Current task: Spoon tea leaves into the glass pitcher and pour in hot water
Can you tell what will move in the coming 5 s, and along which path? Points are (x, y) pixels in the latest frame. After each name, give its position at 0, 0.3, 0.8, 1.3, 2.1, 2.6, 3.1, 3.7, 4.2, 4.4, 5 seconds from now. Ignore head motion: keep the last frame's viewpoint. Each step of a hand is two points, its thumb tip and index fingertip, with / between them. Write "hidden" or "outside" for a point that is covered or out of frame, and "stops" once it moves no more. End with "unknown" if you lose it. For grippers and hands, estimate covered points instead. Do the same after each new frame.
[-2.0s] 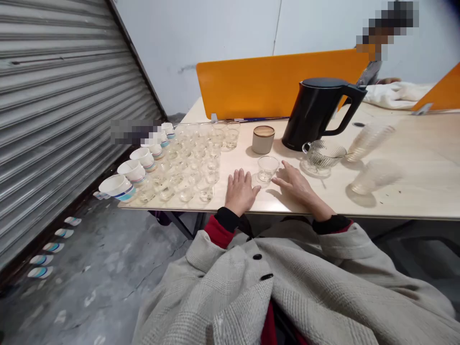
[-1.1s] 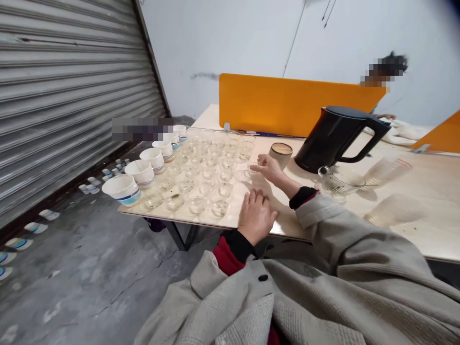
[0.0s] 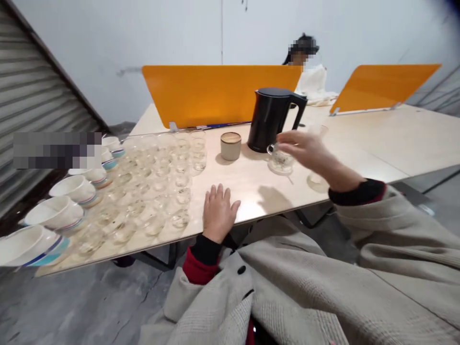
clear plastic cup: hidden (325, 163) (326, 164) (298, 153) (239, 168) stops
beige ceramic tea jar: (231, 148) (231, 148) (231, 148) (231, 148) (231, 148) (231, 148) (230, 147) (260, 155) (248, 193) stops
round wooden jar lid: (231, 138) (231, 138) (231, 138) (231, 138) (231, 138) (231, 138) (230, 138) (267, 144) (253, 183) (251, 183) (285, 167)
left hand: (236, 202)/(228, 190) (235, 201)/(227, 190) (234, 200)/(227, 190) (235, 201)/(228, 191) (236, 202)/(229, 190) (237, 203)/(229, 191) (237, 203)/(229, 191) (238, 201)/(229, 189) (256, 214)/(238, 178) (262, 208)/(241, 173) (260, 207)/(243, 181)
right hand: (276, 147)/(274, 141) (331, 162)/(330, 159) (330, 163)/(328, 166) (308, 156)/(303, 160) (244, 170)/(240, 175) (236, 141)/(239, 130) (223, 143)/(227, 132) (258, 162)/(257, 130) (248, 202)/(242, 171) (244, 202)/(240, 170) (274, 175)/(274, 159)

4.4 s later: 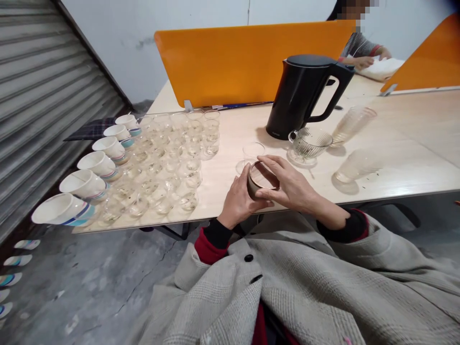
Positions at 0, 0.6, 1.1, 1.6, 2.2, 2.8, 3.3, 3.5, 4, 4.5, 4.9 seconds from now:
round wooden jar lid: (264, 175) (308, 161) (319, 175) (310, 169) stops
long gold spoon: (326, 146) (326, 146) (326, 146) (324, 147) (314, 145) (279, 169) (278, 163) (283, 161) (290, 131) (281, 133) (327, 130)
right hand: (254, 194)/(254, 158) (293, 167)/(296, 149) (304, 178)/(317, 162) (323, 145)/(330, 140) (357, 158)/(347, 153) (287, 179)/(288, 187) (295, 142)/(298, 163) (309, 133)/(306, 150) (339, 125)/(316, 136) (307, 126)/(298, 135) (353, 122)/(344, 131)

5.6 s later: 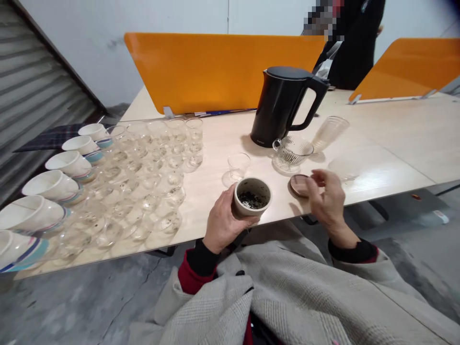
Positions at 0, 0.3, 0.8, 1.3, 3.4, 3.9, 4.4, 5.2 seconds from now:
beige ceramic tea jar: (252, 199) (252, 199) (252, 199) (242, 203) (232, 139) stops
round wooden jar lid: (300, 185) (297, 187) (293, 181) (244, 197) (232, 129) stops
black electric kettle: (282, 106) (282, 106) (282, 106) (282, 106) (282, 106) (277, 108) (287, 121) (335, 179)
left hand: (258, 218)/(242, 183) (259, 217)/(242, 183) (259, 218)/(242, 183) (260, 213)/(243, 187) (256, 213)/(244, 188) (256, 212)/(246, 188) (255, 211)/(245, 188) (300, 226)/(269, 174)
right hand: (308, 179)/(312, 171) (284, 186)/(290, 173) (284, 182)/(283, 165) (238, 206)/(229, 187) (289, 82)/(311, 56) (297, 89)/(305, 95) unknown

